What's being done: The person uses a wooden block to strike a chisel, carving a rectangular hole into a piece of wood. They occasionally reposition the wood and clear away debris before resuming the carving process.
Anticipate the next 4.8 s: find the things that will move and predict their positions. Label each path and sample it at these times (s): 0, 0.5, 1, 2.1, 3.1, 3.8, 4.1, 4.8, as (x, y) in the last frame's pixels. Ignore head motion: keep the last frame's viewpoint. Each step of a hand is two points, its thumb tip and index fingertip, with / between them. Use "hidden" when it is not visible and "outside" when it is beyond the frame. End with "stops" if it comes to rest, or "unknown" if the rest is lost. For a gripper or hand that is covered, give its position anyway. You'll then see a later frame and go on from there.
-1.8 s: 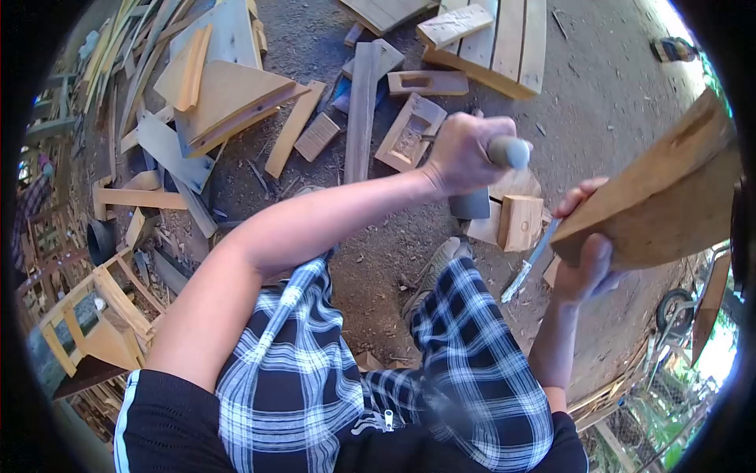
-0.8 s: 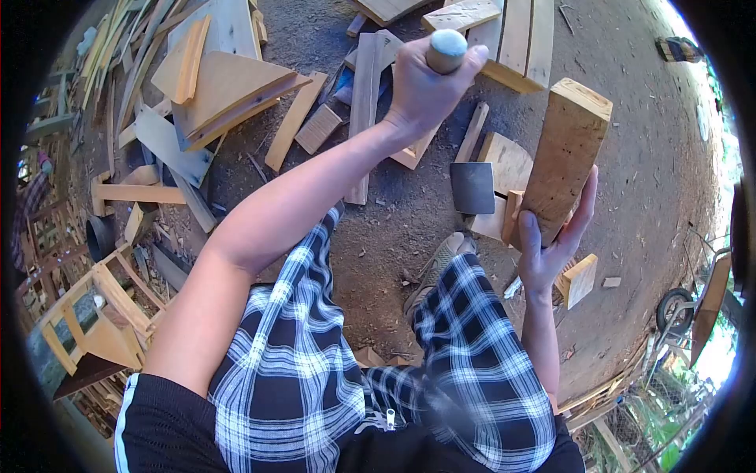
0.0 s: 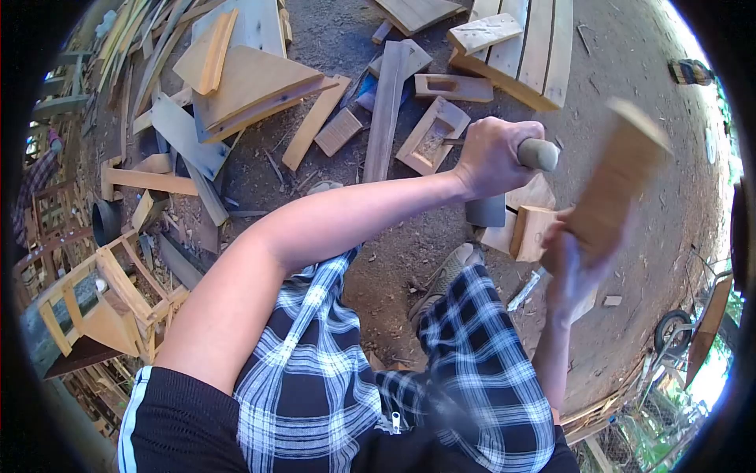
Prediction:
wooden-handled chisel: (523, 151) (524, 158) (475, 79) (523, 166) (475, 79) (525, 170) (474, 65) (518, 131)
long wooden mallet block: (612, 183) (577, 177) (588, 186) (604, 197) (578, 185) (636, 217) (632, 193) (660, 208)
left hand: (550, 163)/(528, 152) (549, 165)/(535, 159) (513, 79)/(498, 93) (550, 170)/(529, 166) (511, 79)/(497, 92) (539, 178)/(531, 166) (515, 59)/(499, 77) (551, 131)/(530, 137)
right hand: (556, 239)/(614, 202) (543, 221)/(604, 187) (556, 221)/(605, 193) (539, 241)/(609, 210) (542, 226)/(596, 194) (552, 247)/(598, 204) (591, 229)/(633, 206) (589, 245)/(625, 188)

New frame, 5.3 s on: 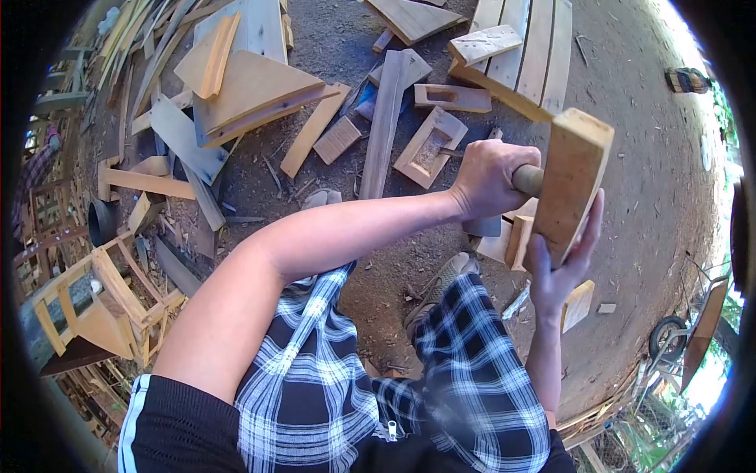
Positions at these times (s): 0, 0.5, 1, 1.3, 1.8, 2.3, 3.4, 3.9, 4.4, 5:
wooden-handled chisel: (517, 176) (472, 64) (483, 82) (479, 89) (520, 141) (523, 148) (526, 135) (469, 71) (514, 135) (530, 170)
long wooden mallet block: (571, 183) (595, 187) (574, 187) (576, 187) (657, 219) (597, 174) (572, 170) (565, 180) (656, 218) (640, 227)
left hand: (549, 183)/(528, 176) (516, 67)/(500, 82) (518, 84)/(500, 96) (517, 88)/(500, 100) (553, 147)/(528, 147) (554, 154)/(526, 151) (546, 147)/(538, 136) (506, 73)/(493, 85) (542, 131)/(525, 135) (549, 181)/(533, 169)
right hand: (533, 236)/(597, 197) (564, 232)/(619, 204) (538, 234)/(598, 199) (543, 235)/(600, 200) (573, 253)/(614, 204) (550, 230)/(609, 195) (544, 212)/(604, 179) (531, 220)/(593, 188) (565, 256)/(620, 207) (573, 247)/(610, 220)

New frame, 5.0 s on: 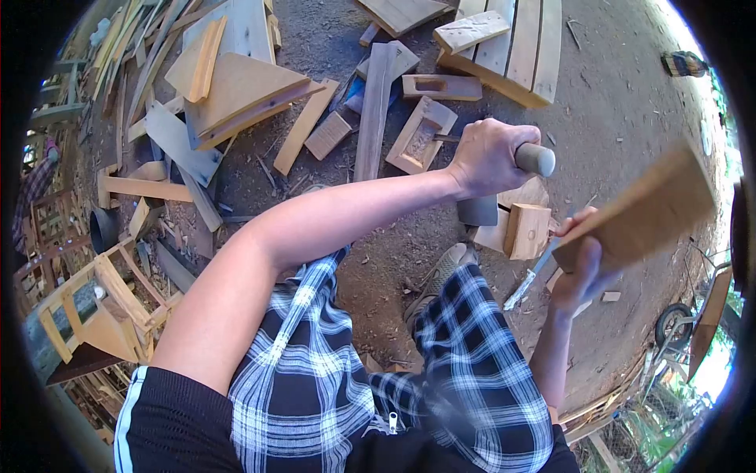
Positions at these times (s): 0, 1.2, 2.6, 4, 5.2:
wooden-handled chisel: (521, 155) (490, 88) (450, 69) (433, 55) (495, 141)
long wooden mallet block: (640, 210) (587, 160) (561, 167) (552, 167) (620, 204)
left hand: (541, 165)/(524, 154) (524, 91)/(506, 102) (488, 66)/(476, 85) (472, 52)/(461, 71) (520, 154)/(511, 141)
right hand: (570, 233)/(609, 205) (551, 207)/(596, 171) (530, 209)/(582, 173) (519, 220)/(587, 179) (526, 255)/(587, 196)

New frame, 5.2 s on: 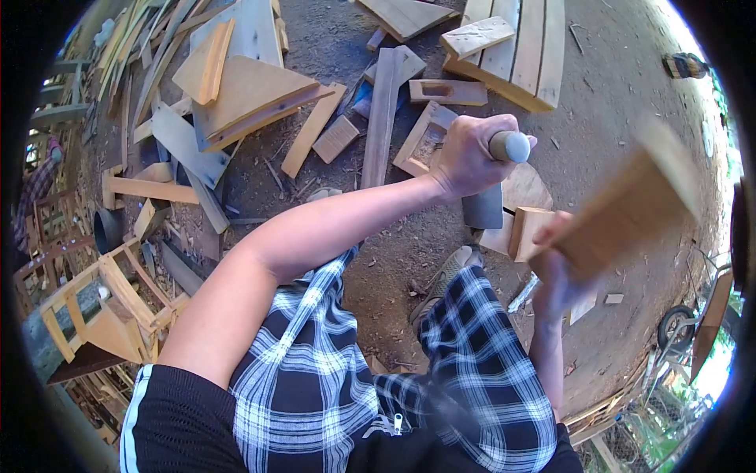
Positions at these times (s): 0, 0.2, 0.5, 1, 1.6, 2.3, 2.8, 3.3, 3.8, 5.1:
wooden-handled chisel: (501, 145) (489, 114) (422, 37) (486, 118) (525, 190) (513, 179) (501, 153) (510, 169) (403, 82) (511, 152)
long wooden mallet block: (622, 207) (559, 173) (548, 177) (551, 169) (563, 174) (552, 172) (569, 169) (618, 201) (584, 171) (639, 156)
left hand: (525, 158)/(517, 146) (520, 118)/(502, 121) (462, 26)/(444, 43) (522, 122)/(504, 132) (550, 178)/(526, 185) (534, 166)/(513, 170) (528, 140)/(502, 147) (533, 156)/(511, 159) (440, 57)/(430, 80) (538, 154)/(519, 143)
right hand: (532, 256)/(590, 199) (523, 226)/(592, 178) (520, 228)/(578, 185) (518, 223)/(580, 186) (529, 220)/(578, 191) (521, 216)/(571, 184) (535, 211)/(576, 179) (525, 239)/(588, 178) (550, 216)/(599, 186) (589, 206)/(670, 156)

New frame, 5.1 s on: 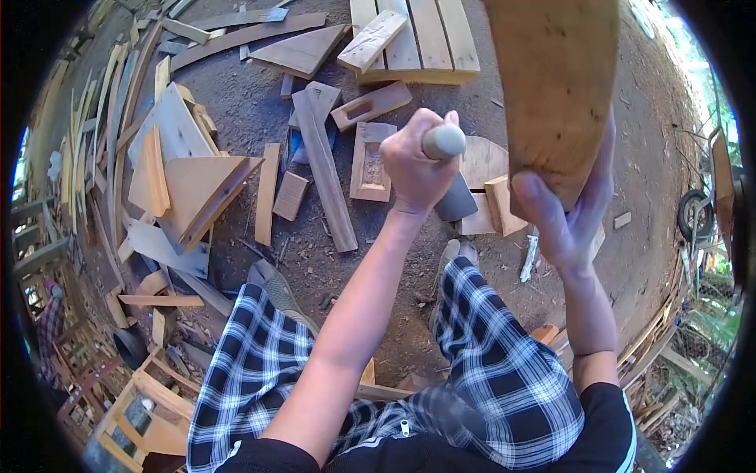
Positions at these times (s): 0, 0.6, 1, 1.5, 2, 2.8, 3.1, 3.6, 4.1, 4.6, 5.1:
wooden-handled chisel: (438, 143) (458, 155) (293, 154) (323, 154) (393, 152) (391, 148) (299, 151) (328, 152) (438, 156) (342, 126) (330, 138)
long wooden mallet block: (555, 89) (533, 107) (487, 135) (481, 143) (505, 93) (471, 121) (472, 132) (462, 139) (508, 81) (504, 111) (491, 124)
left hand: (466, 132)/(443, 130) (478, 147)/(464, 146) (296, 110)/(300, 137) (345, 115)/(346, 145) (417, 117)/(408, 141) (415, 123)/(404, 133) (307, 107)/(311, 137) (353, 113)/(352, 140) (459, 131)/(441, 148) (368, 96)/(371, 123) (356, 102)/(356, 130)
right hand: (520, 174)/(595, 67) (514, 189)/(560, 108) (485, 195)/(519, 123) (479, 197)/(512, 135) (491, 194)/(552, 87) (478, 201)/(523, 111) (475, 197)/(513, 121) (466, 202)/(504, 126) (503, 172)/(547, 76) (497, 186)/(545, 108) (483, 194)/(526, 117)

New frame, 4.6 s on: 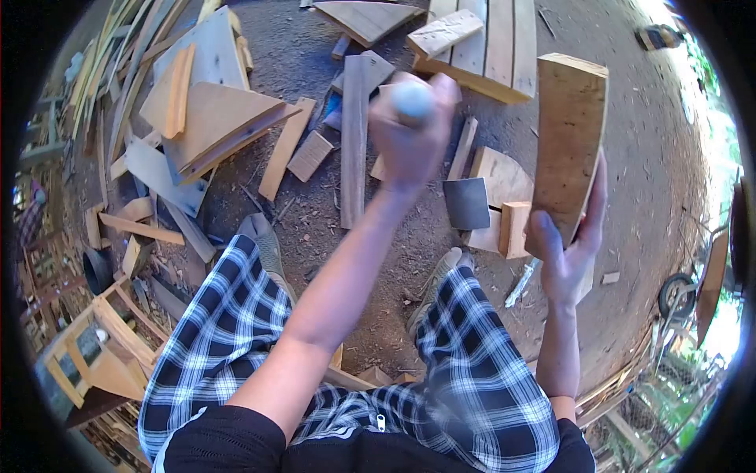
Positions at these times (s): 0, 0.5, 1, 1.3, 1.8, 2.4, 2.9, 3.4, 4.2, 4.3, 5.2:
wooden-handled chisel: (411, 103) (394, 110) (490, 149) (504, 162) (380, 96) (497, 150) (496, 159) (365, 84) (469, 128) (490, 147) (380, 93)
long wooden mallet block: (567, 148) (551, 154) (542, 133) (541, 138) (565, 156) (628, 166) (551, 144) (541, 157) (574, 153) (634, 166) (571, 153)
left hand: (449, 84)/(440, 110) (432, 85)/(422, 112) (517, 140)/(496, 141) (525, 149)/(507, 145) (416, 71)/(406, 93) (520, 130)/(501, 142) (524, 149)/(502, 151) (399, 56)/(395, 76) (496, 107)/(479, 125) (516, 131)/(497, 140) (414, 70)/(408, 91)
right hand: (542, 212)/(600, 158) (526, 215)/(580, 160) (528, 198)/(582, 135) (524, 203)/(588, 140) (537, 213)/(582, 161) (563, 220)/(602, 167) (531, 207)/(590, 148) (522, 207)/(570, 153) (542, 208)/(594, 157) (577, 229)/(614, 170) (542, 207)/(580, 159)

